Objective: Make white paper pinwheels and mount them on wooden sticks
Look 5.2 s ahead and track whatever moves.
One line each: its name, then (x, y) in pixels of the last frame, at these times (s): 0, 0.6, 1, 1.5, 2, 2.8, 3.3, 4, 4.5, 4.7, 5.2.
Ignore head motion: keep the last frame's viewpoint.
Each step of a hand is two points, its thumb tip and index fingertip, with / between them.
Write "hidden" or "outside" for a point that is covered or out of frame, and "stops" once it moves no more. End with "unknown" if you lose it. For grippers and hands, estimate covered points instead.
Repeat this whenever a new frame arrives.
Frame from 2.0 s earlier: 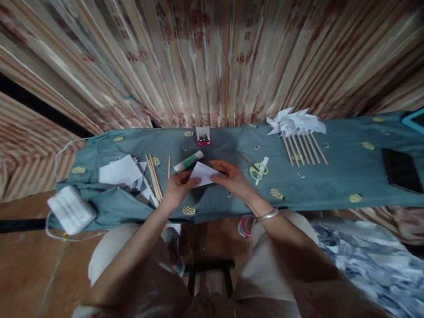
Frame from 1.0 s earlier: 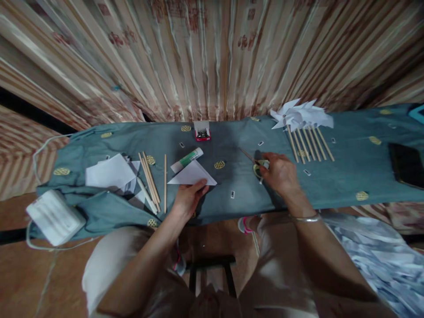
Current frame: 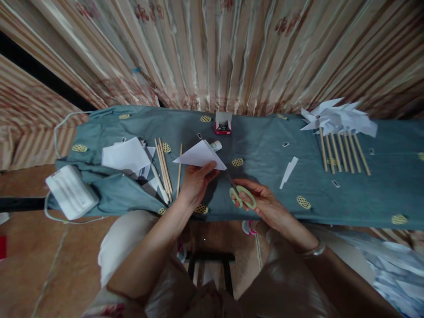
creased white paper square: (201, 156) (206, 162) (213, 164) (201, 158) (198, 156) (206, 159) (205, 159) (209, 162) (209, 162) (211, 164) (214, 165)
left hand: (220, 163)/(211, 161) (222, 169)/(214, 167) (229, 171)/(222, 172) (217, 164)/(210, 162) (215, 162)/(209, 159) (222, 168)/(218, 165) (222, 168)/(216, 165) (225, 171)/(220, 167) (220, 163)/(214, 160) (223, 166)/(216, 161) (226, 168)/(219, 162)
right hand: (236, 194)/(231, 184) (246, 178)/(233, 189) (234, 189)/(228, 186) (242, 184)/(237, 185) (240, 190)/(225, 188) (232, 200)/(224, 190) (230, 200)/(223, 192) (231, 198)/(225, 192) stops

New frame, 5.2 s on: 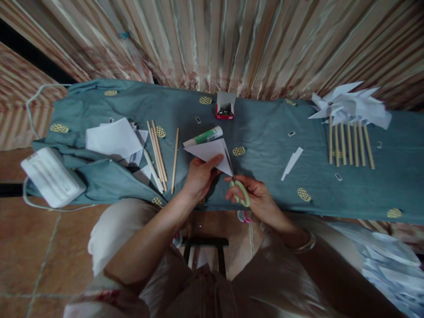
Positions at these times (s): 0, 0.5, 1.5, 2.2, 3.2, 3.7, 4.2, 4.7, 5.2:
creased white paper square: (213, 153) (220, 156) (229, 163) (230, 164) (215, 154) (227, 161) (235, 171) (231, 167) (230, 177)
green-handled scissors: (235, 179) (241, 181) (249, 184) (249, 184) (265, 190) (280, 174) (272, 165) stops
left hand: (227, 156)/(219, 149) (235, 161)/(225, 154) (245, 168)/(236, 164) (246, 169)/(237, 164) (230, 158)/(220, 145) (241, 173)/(235, 164) (247, 184)/(240, 173) (231, 179)/(219, 148) (224, 183)/(231, 181)
right hand: (230, 188)/(225, 183) (238, 188)/(233, 187) (241, 187)/(238, 191) (242, 187)/(242, 193) (270, 189)/(256, 197) (268, 178)/(276, 170) (262, 165)/(250, 168) (240, 164)/(238, 158) (243, 173)/(235, 171)

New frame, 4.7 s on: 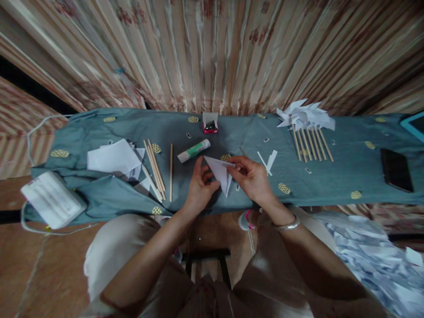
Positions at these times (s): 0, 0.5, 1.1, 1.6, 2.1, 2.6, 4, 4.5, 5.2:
creased white paper square: (221, 171) (221, 180) (216, 187) (213, 185) (210, 184) (210, 183) (214, 183) (214, 184) (203, 167)
left hand: (221, 181)/(209, 157) (216, 186)/(222, 184) (212, 199)/(216, 197) (209, 194)/(210, 192) (214, 211)/(227, 197) (214, 210)/(222, 194) (207, 213)/(213, 194) (194, 219)/(202, 199) (186, 171)/(195, 173)
right hand: (227, 168)/(225, 163) (231, 175)/(224, 175) (232, 196)/(221, 193) (224, 188)/(221, 190) (222, 182)/(221, 184) (221, 180)/(221, 183) (230, 183)/(230, 166) (234, 179)/(226, 172) (222, 174)/(218, 174)

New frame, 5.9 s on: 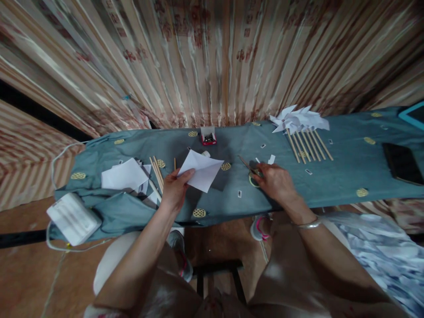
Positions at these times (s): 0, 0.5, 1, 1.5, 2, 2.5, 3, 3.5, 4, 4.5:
creased white paper square: (201, 170) (202, 161) (214, 165) (216, 166) (196, 149) (197, 150) (198, 150) (201, 153) stops
green-handled scissors: (252, 170) (248, 172) (244, 153) (245, 153) (219, 185) stops
left hand: (196, 169)/(192, 167) (200, 160)/(194, 158) (211, 164)/(206, 160) (213, 162)/(210, 163) (193, 148)/(193, 153) (192, 148)/(194, 154) (193, 149)/(195, 154) (196, 152)/(198, 158) (198, 151)/(199, 159) (200, 152)/(201, 160)
right hand: (255, 175)/(255, 169) (251, 178)/(251, 171) (242, 160)/(241, 152) (232, 159)/(234, 153) (216, 195)/(211, 191) (215, 195)/(211, 190) (215, 195)/(212, 190) (214, 197)/(213, 190) (213, 194)/(213, 189) (213, 192)/(213, 190)

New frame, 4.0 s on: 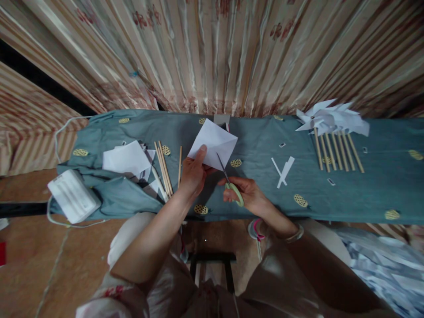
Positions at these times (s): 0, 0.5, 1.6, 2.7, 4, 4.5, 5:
creased white paper square: (213, 145) (215, 145) (205, 138) (232, 156) (215, 139) stops
green-handled scissors: (228, 182) (229, 182) (230, 186) (260, 154) (229, 185) stops
left hand: (208, 142)/(209, 150) (211, 144)/(211, 153) (200, 137)/(200, 140) (244, 171)/(237, 171) (218, 154)/(215, 155) (219, 155)/(217, 157) (219, 155)/(216, 160)
right hand: (220, 194)/(219, 186) (220, 192)/(219, 187) (224, 197)/(223, 193) (242, 159)/(249, 154) (220, 195)/(219, 189) stops

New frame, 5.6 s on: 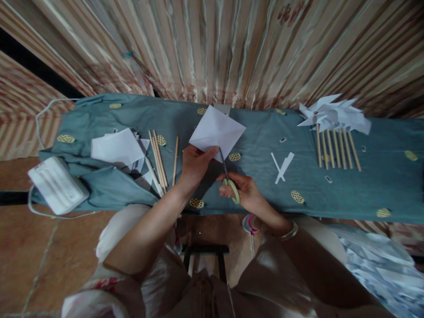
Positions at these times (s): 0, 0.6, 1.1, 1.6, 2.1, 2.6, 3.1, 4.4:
creased white paper square: (217, 133) (220, 136) (221, 137) (221, 138) (221, 140) (220, 140) (221, 137) (245, 152)
green-handled scissors: (228, 178) (229, 177) (229, 176) (230, 176) (230, 176) (230, 175) (229, 176) (278, 137)
left hand: (218, 148)/(215, 150) (222, 150)/(217, 154) (223, 151)/(218, 157) (224, 152)/(219, 157) (224, 153)/(221, 157) (225, 153)/(222, 156) (224, 151)/(220, 153) (231, 161)/(227, 165)
right hand: (216, 189)/(218, 183) (217, 186)/(219, 181) (217, 185)/(219, 181) (218, 184)/(220, 181) (218, 184)/(221, 181) (217, 183)/(221, 182) (217, 185)/(220, 183) (255, 140)/(262, 136)

